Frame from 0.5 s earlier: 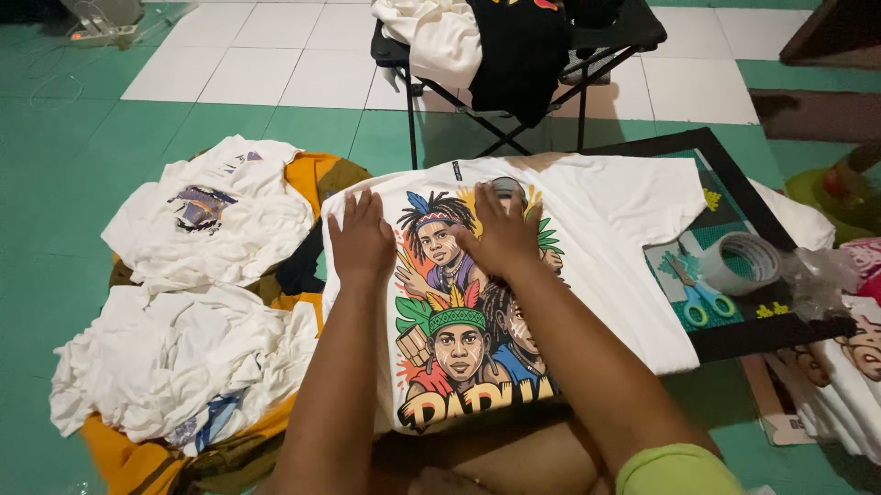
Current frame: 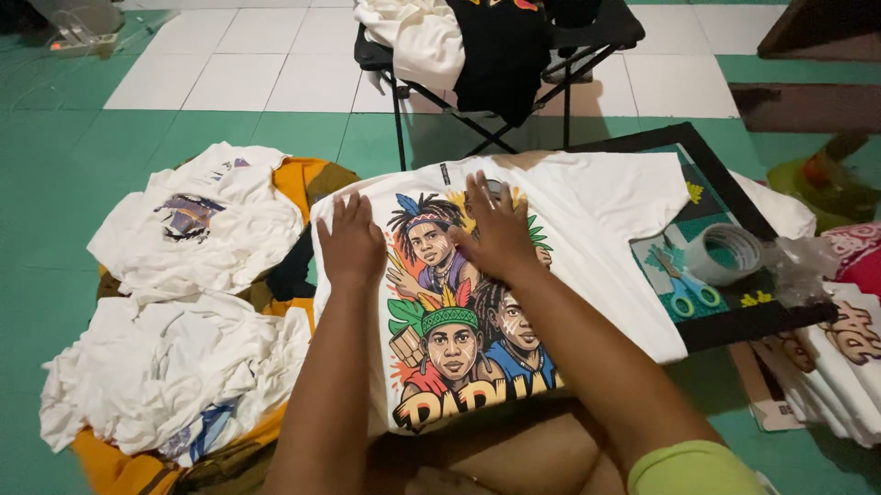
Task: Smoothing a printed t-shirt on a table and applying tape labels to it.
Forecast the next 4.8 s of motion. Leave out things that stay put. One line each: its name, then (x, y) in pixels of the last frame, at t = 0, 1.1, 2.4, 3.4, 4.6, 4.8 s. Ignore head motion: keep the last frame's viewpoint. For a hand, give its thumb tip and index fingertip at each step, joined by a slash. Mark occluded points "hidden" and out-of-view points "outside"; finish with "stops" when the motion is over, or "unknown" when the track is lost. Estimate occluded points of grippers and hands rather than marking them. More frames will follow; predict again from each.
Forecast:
right hand: (449, 231)/(470, 178) (448, 238)/(463, 191) stops

